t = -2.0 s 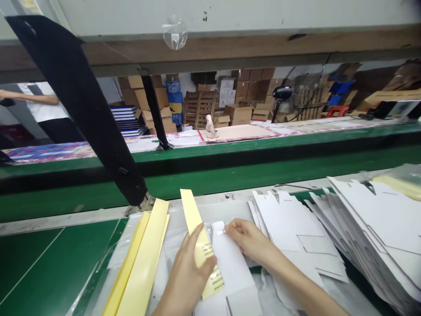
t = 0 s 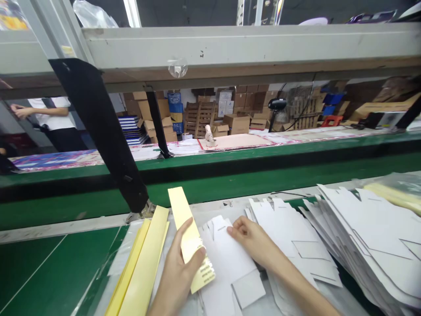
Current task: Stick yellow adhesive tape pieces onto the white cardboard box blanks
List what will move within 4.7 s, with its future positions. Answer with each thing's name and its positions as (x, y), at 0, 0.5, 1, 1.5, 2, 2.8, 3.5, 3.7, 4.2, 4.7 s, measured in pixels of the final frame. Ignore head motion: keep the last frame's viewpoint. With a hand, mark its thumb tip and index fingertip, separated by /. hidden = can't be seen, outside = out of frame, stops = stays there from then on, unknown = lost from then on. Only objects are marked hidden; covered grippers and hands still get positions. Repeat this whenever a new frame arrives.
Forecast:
yellow tape backing strip: (190, 239) (196, 241) (198, 243) (203, 245) (199, 248) (198, 248) (199, 248) (199, 250) (199, 248) (198, 245)
white cardboard box blank: (234, 263) (282, 247) (277, 243) stops
left hand: (204, 242)/(192, 220) (211, 247)/(197, 222) (212, 253)/(200, 225) (215, 263)/(205, 228) (206, 262)/(200, 230) (206, 263)/(201, 230) (206, 264)/(201, 231) (207, 264)/(200, 231) (208, 261)/(201, 231) (211, 257)/(200, 227)
right hand: (229, 226)/(236, 234) (259, 210)/(257, 206) (223, 239)/(221, 238) (217, 240)/(218, 250) (224, 228)/(229, 239) (225, 231)/(227, 242) (227, 232)/(226, 242) (227, 233)/(226, 242) (217, 234)/(231, 237) (218, 236)/(224, 236)

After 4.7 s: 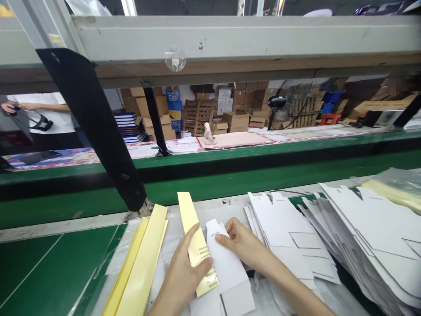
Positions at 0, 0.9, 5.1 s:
yellow tape backing strip: (197, 243) (172, 246) hidden
white cardboard box blank: (227, 269) (279, 254) hidden
left hand: (210, 255)/(198, 225) (177, 253)/(169, 222) unknown
right hand: (217, 234)/(223, 234) (275, 218)/(289, 215) unknown

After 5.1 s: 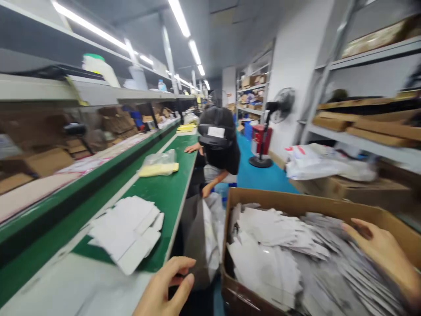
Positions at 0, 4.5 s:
left hand: (197, 275)/(199, 265) (92, 282)/(92, 276)

